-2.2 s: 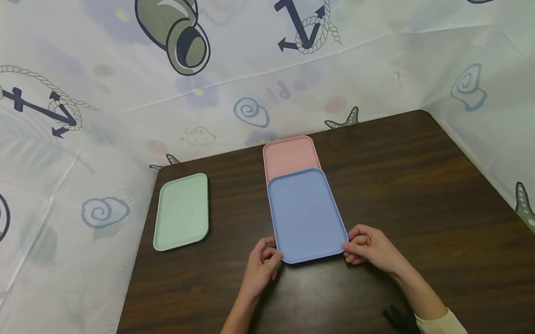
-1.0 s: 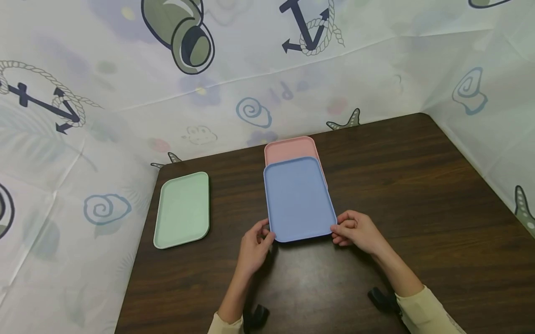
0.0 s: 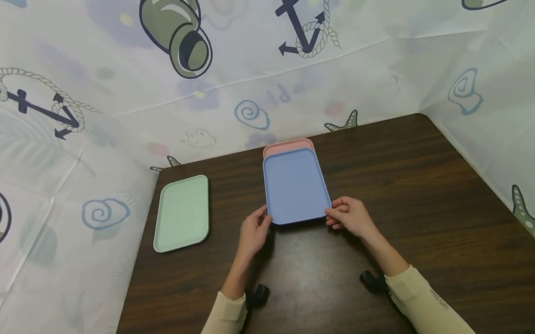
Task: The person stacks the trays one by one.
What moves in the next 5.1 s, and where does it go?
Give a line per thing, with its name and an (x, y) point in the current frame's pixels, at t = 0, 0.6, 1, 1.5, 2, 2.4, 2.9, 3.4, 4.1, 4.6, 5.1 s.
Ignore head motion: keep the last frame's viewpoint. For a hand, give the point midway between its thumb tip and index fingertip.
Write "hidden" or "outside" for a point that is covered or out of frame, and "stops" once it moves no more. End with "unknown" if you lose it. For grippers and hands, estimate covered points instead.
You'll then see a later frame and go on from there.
blue tray: (296, 186) (297, 181) (296, 177) (296, 173) stops
left hand: (263, 210) (263, 204) (263, 200) (262, 196) (261, 193) (262, 192) (262, 193) (264, 209) (202, 250) (165, 256) (147, 253)
right hand: (321, 209) (321, 203) (319, 198) (318, 192) (317, 190) (317, 188) (318, 189) (318, 192) (267, 221) (225, 246) (211, 242)

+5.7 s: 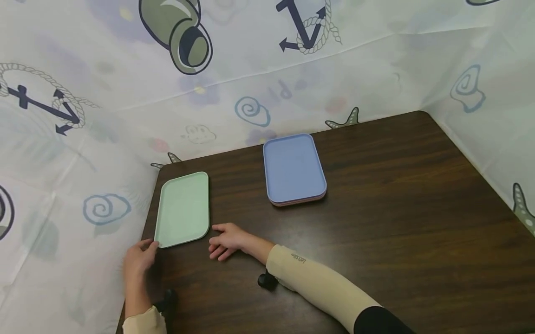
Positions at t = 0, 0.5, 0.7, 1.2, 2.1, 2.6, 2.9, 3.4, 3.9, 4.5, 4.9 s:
mint green tray: (183, 210) (185, 213) (186, 216) (189, 221) (189, 223) (196, 215) (205, 210) (220, 202) (237, 196) (257, 186) (265, 179)
left hand: (147, 241) (153, 246) (154, 251) (159, 256) (165, 260) (172, 253) (180, 249) (193, 241) (211, 232) (230, 219) (237, 209)
right hand: (204, 233) (210, 226) (210, 226) (210, 227) (213, 228) (222, 222) (232, 218) (247, 213) (265, 210) (283, 201) (290, 193)

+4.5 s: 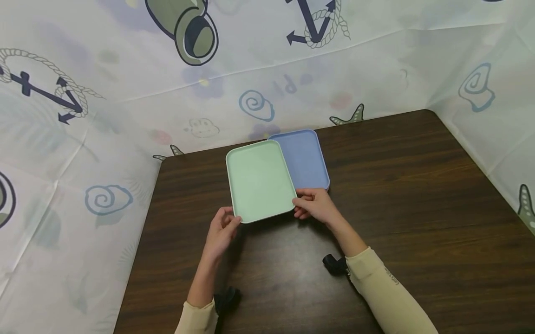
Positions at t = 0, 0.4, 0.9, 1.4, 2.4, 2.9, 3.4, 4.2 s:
mint green tray: (261, 181) (269, 174) (278, 167) (286, 166) (295, 162) stops
left hand: (233, 214) (240, 203) (248, 196) (255, 191) (264, 187) stops
right hand: (286, 196) (294, 189) (301, 184) (308, 181) (318, 177) stops

